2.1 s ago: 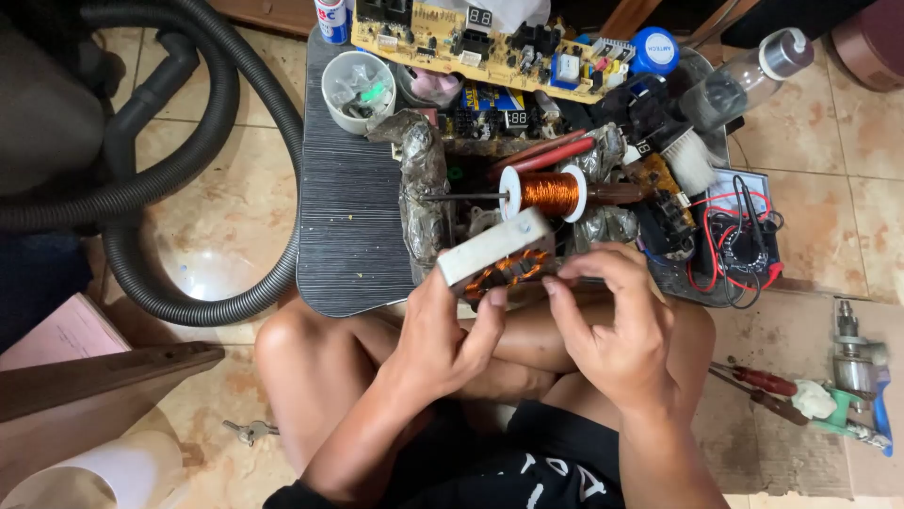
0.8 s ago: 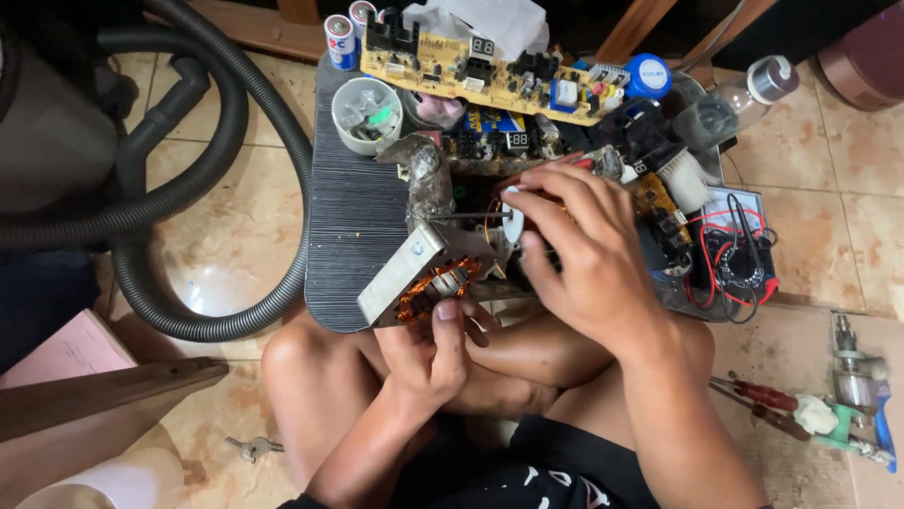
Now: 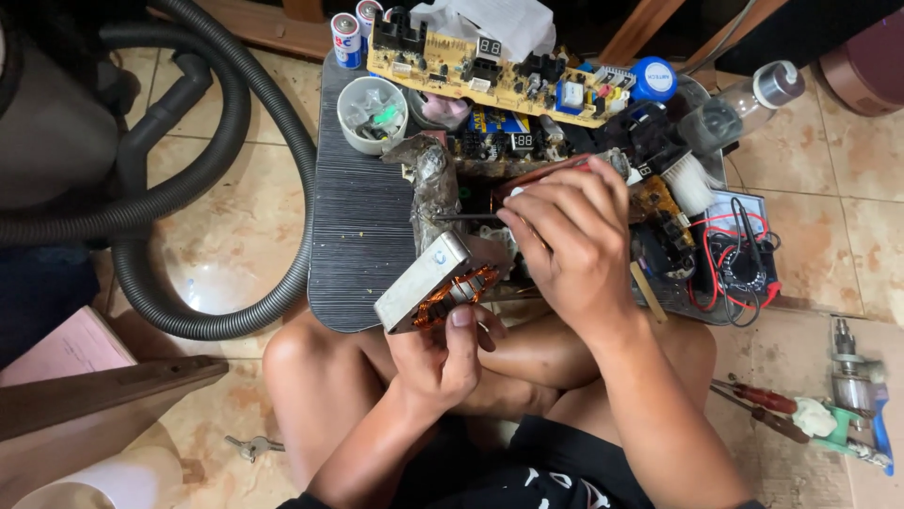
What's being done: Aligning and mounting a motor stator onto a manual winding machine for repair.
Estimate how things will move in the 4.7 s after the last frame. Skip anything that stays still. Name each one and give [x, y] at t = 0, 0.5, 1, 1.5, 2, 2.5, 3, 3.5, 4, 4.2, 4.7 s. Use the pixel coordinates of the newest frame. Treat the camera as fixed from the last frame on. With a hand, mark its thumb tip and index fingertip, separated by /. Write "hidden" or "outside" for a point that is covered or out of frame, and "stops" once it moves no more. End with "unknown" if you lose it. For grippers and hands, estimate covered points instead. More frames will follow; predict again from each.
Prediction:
square metal motor stator with copper windings: [441, 283] [449, 288] [465, 292] [470, 288] [489, 300] [542, 309] [538, 284] [538, 279] [510, 271] [500, 273] [495, 272]
left hand: [462, 311]/[464, 281] [472, 313]/[458, 276] [482, 315]/[468, 284] [485, 315]/[490, 300] [521, 320]/[505, 289] [522, 326]/[512, 280] [520, 311]/[507, 271] [514, 310]/[506, 274] [503, 308]/[508, 281] [500, 303]/[498, 269] [499, 316]/[502, 296]
right hand: [509, 210]/[510, 205] [522, 211]/[529, 202] [533, 206]/[541, 215] [526, 212]/[546, 231] [534, 203]/[535, 200] [543, 226]/[531, 214] [541, 204]/[525, 191] [556, 193]/[539, 188] [562, 299]/[559, 293] [547, 333]/[551, 295] [539, 329]/[532, 321]

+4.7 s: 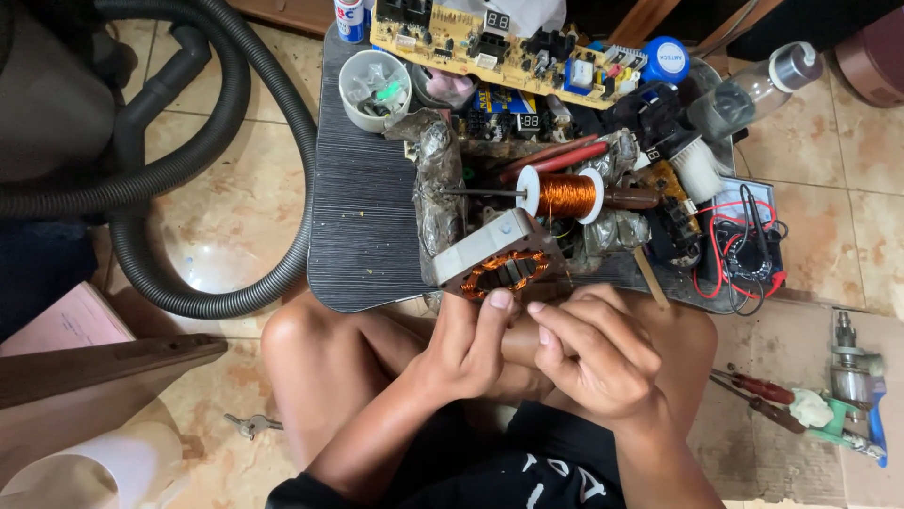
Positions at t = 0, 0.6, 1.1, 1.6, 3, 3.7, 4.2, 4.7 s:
square metal motor stator with copper windings: [497, 257] [505, 252] [502, 265] [538, 277] [548, 287] [529, 269] [537, 283] [528, 262]
left hand: [501, 302]/[504, 282] [497, 311]/[512, 262] [507, 304]/[498, 251] [527, 309]/[501, 280] [533, 313]/[504, 278] [524, 295]/[502, 256] [532, 310]/[515, 254] [527, 298]/[515, 264]
right hand: [542, 315]/[535, 307] [553, 301]/[552, 292] [557, 302]/[567, 294] [549, 286]/[564, 294] [554, 293]/[560, 305] [553, 297]/[544, 278] [559, 298]/[564, 292] [552, 285]/[567, 275]

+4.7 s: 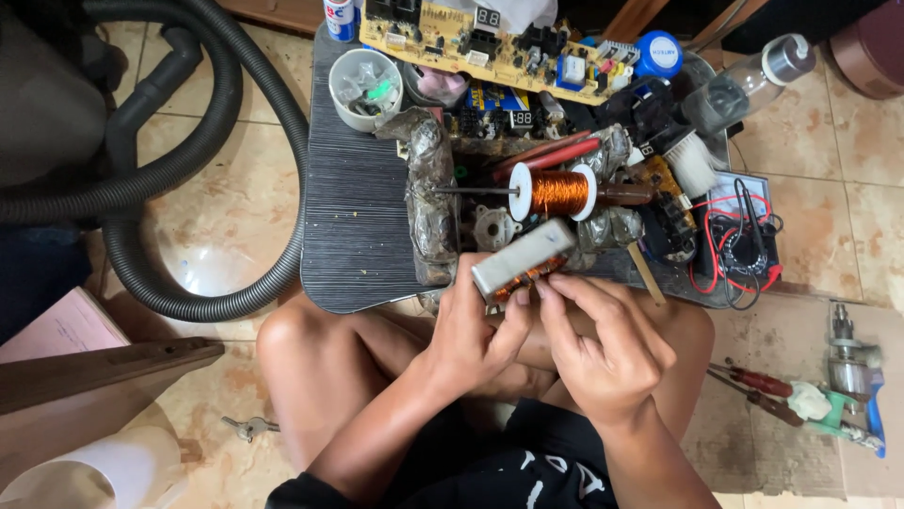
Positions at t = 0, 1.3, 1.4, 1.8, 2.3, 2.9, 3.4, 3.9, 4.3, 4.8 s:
square metal motor stator with copper windings: [524, 262] [530, 271] [527, 267] [526, 269] [516, 271] [528, 272] [525, 266] [527, 269] [527, 280] [558, 297]
left hand: [523, 298]/[511, 264] [523, 297]/[518, 253] [522, 295]/[515, 251] [523, 297]/[517, 255] [520, 297]/[514, 259] [526, 298]/[517, 255] [518, 294]/[515, 254] [520, 296]/[518, 255] [518, 301]/[510, 261] [531, 313]/[538, 248]
right hand: [548, 285]/[563, 275] [551, 287]/[566, 289] [549, 284]/[564, 286] [550, 290]/[565, 281] [551, 284]/[580, 293] [552, 290]/[583, 291] [547, 287]/[586, 261] [553, 289]/[585, 254] [550, 288]/[573, 240] [559, 308]/[575, 241]

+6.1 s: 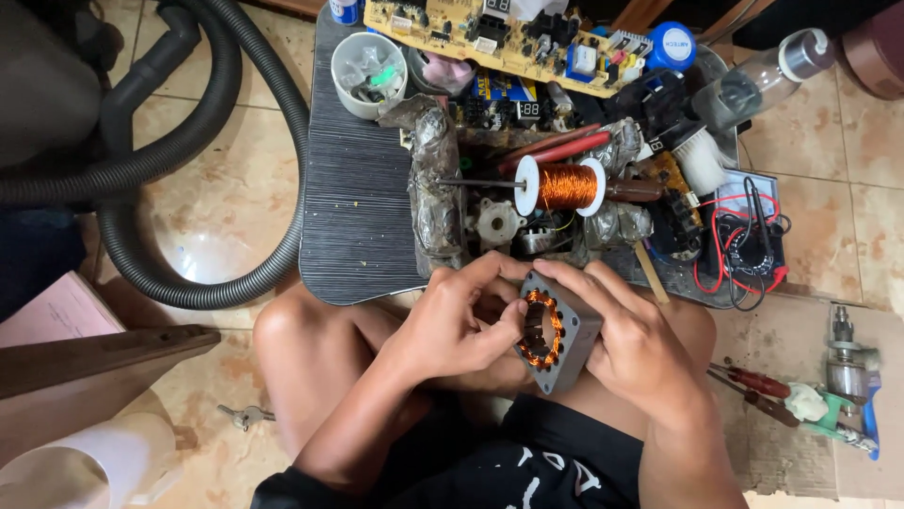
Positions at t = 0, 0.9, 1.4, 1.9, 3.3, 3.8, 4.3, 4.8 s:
square metal motor stator with copper windings: [555, 331] [535, 337] [518, 278] [524, 294] [541, 264] [532, 266] [514, 250] [510, 252]
left hand: [515, 310]/[525, 280] [510, 316]/[534, 283] [504, 309]/[529, 288] [500, 332]/[513, 306] [512, 304]/[510, 263] [513, 307]/[497, 250] [503, 294]/[489, 260] [498, 294]/[493, 248]
right hand: [579, 329]/[543, 264] [574, 330]/[536, 272] [557, 315]/[546, 252] [546, 316]/[554, 243] [541, 312]/[558, 291] [535, 307]/[558, 293] [563, 299]/[628, 268] [547, 297]/[557, 286]

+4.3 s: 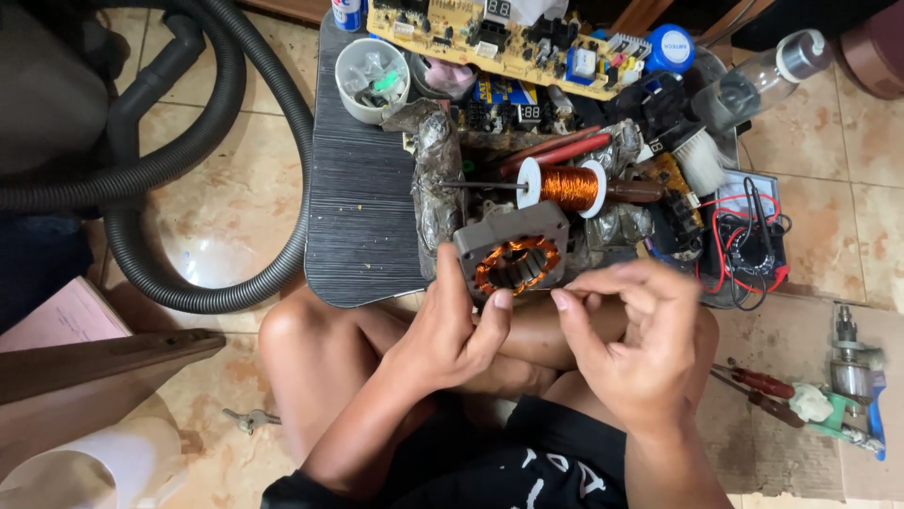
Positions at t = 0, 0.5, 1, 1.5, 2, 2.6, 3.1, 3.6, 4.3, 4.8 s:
square metal motor stator with copper windings: [513, 253] [509, 255] [518, 264] [548, 284] [541, 275] [527, 284] [531, 288] [506, 283] [496, 262] [503, 266]
left hand: [502, 296]/[488, 263] [498, 297]/[492, 251] [500, 306]/[494, 267] [526, 317]/[502, 271] [525, 306]/[499, 274] [530, 311]/[500, 289] [536, 310]/[507, 287] [512, 306]/[496, 273] [497, 290]/[481, 250] [513, 289]/[491, 253]
right hand: [562, 301]/[625, 270] [546, 299]/[555, 288] [549, 314]/[561, 302] [555, 301]/[568, 307] [546, 296]/[549, 300] [555, 296]/[579, 296] [555, 306]/[565, 308] [542, 308]/[575, 298] [534, 293]/[559, 303] [532, 265]/[549, 293]

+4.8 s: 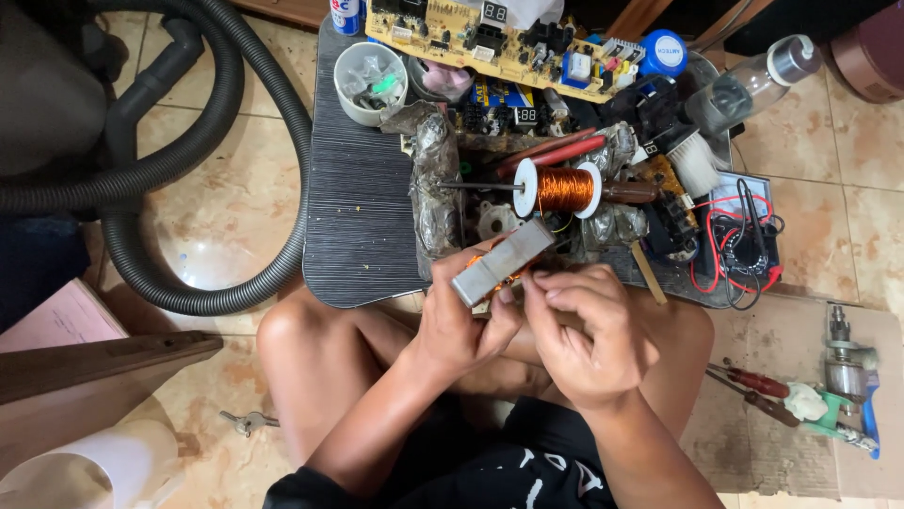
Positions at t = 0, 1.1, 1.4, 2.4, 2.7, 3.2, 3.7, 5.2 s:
square metal motor stator with copper windings: [503, 263] [560, 302] [553, 306] [536, 299] [516, 290] [528, 292] [543, 307] [566, 318]
left hand: [512, 286]/[491, 249] [529, 293]/[551, 242] [534, 286]/[556, 242] [510, 267]/[544, 247] [504, 262]/[532, 243] [503, 263]/[532, 238] [511, 281]/[544, 242] [514, 313]/[541, 232]
right hand: [531, 262]/[548, 289] [553, 276]/[567, 244] [543, 281]/[560, 249] [548, 282]/[569, 263] [550, 274]/[556, 247] [563, 277]/[553, 246] [528, 296]/[552, 256] [561, 317]/[550, 257]

